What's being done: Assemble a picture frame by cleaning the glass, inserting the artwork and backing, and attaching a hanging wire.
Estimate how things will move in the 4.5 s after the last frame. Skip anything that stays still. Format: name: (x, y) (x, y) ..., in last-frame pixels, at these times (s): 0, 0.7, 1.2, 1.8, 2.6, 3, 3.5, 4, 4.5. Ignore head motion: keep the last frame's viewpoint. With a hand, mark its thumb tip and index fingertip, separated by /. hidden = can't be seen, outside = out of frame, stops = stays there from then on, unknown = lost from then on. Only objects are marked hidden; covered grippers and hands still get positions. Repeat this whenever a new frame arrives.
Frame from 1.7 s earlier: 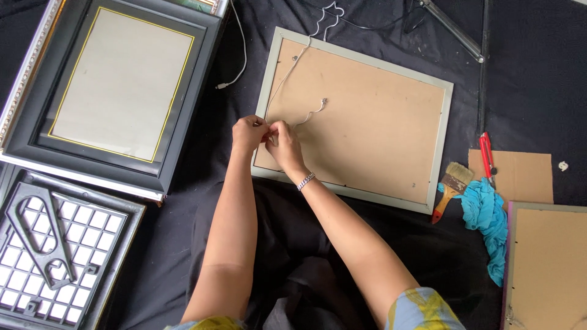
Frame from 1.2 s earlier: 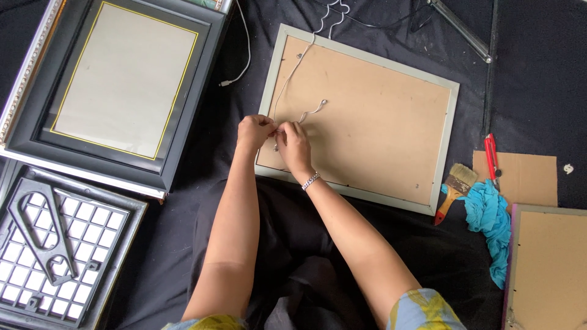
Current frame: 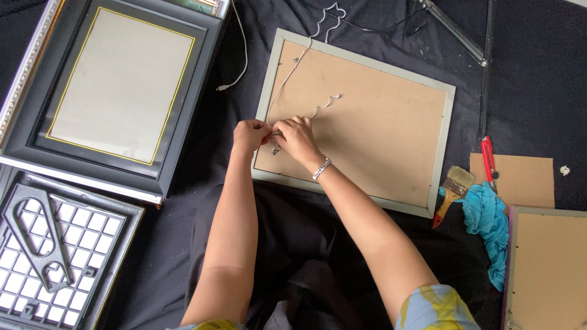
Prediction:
right hand: (275, 137)/(275, 132) (274, 131)/(277, 130) (274, 131)/(277, 128) (269, 130)/(267, 131) (273, 137)/(273, 135) (281, 127)/(285, 131) (304, 122)/(309, 111) (277, 137)/(277, 133) (277, 133)/(281, 132)

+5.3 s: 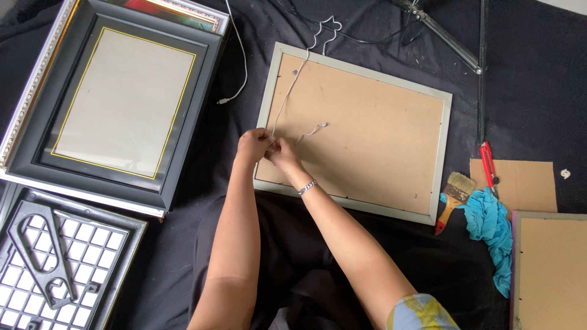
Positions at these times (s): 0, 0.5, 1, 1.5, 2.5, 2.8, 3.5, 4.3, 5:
right hand: (261, 153)/(268, 146) (274, 144)/(278, 145) (302, 134)/(309, 133) (278, 146)/(281, 142) (276, 149)/(277, 148) (273, 147)/(273, 147) (295, 139)/(295, 131) (276, 147)/(273, 145) (276, 149)/(278, 150)

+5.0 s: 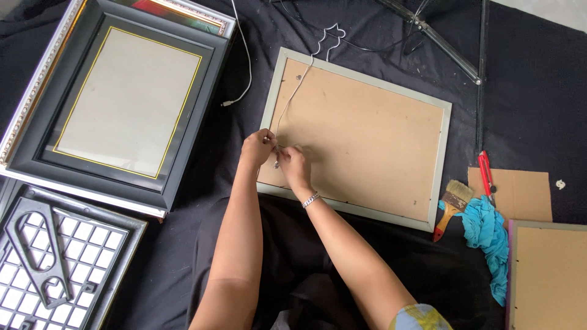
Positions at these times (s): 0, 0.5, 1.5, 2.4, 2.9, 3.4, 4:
right hand: (278, 152)/(279, 153) (290, 138)/(291, 145) (279, 149)/(280, 148) (278, 153)/(280, 152) (283, 151)/(288, 159) (282, 151)/(282, 148) (277, 152)/(277, 150)

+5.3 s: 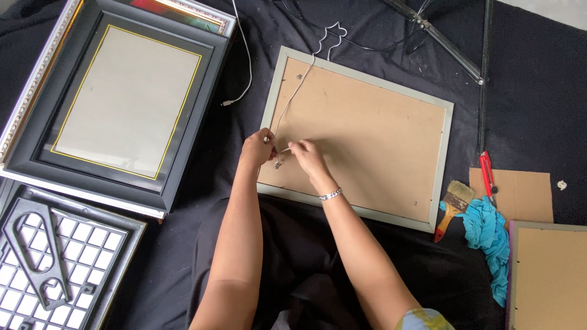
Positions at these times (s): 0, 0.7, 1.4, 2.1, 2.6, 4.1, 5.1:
right hand: (289, 144)/(289, 151) (281, 153)/(283, 152) (267, 162)/(277, 157) (277, 151)/(281, 152) (279, 154)/(282, 150) (275, 159)/(280, 159) (287, 154)/(290, 148)

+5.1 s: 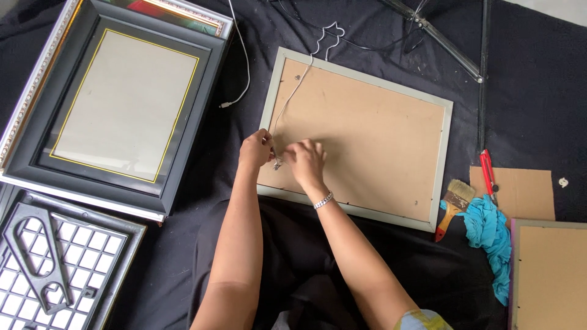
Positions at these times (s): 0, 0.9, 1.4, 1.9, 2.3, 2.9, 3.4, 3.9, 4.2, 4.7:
left hand: (271, 144)/(273, 143) (271, 143)/(273, 144) (273, 145)/(273, 144) (272, 145)/(274, 145) (271, 144)/(273, 144) (273, 144)/(273, 144) (264, 138)/(263, 138) (258, 150)/(255, 133) (260, 151)/(254, 134) (278, 144)/(277, 139)
right hand: (286, 155)/(290, 149) (278, 156)/(281, 156) (264, 167)/(277, 161) (278, 162)/(282, 163) (282, 160)/(281, 163) (277, 165)/(279, 154) (274, 158)/(277, 153) (273, 152)/(275, 148) stops

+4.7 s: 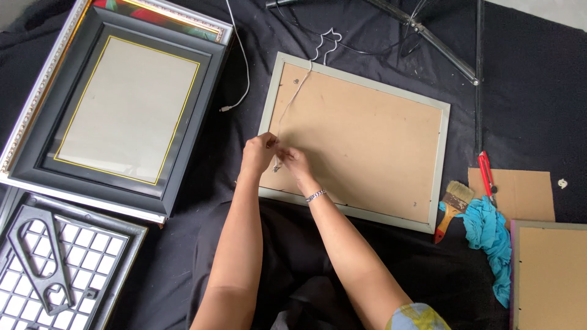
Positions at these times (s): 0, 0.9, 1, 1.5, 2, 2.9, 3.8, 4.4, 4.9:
right hand: (274, 152)/(276, 147) (276, 155)/(275, 150) (277, 153)/(276, 149) (268, 168)/(273, 161) (273, 159)/(276, 156) (275, 155)/(279, 149) (273, 156)/(278, 151) (269, 166)/(273, 159) (272, 158)/(276, 155)

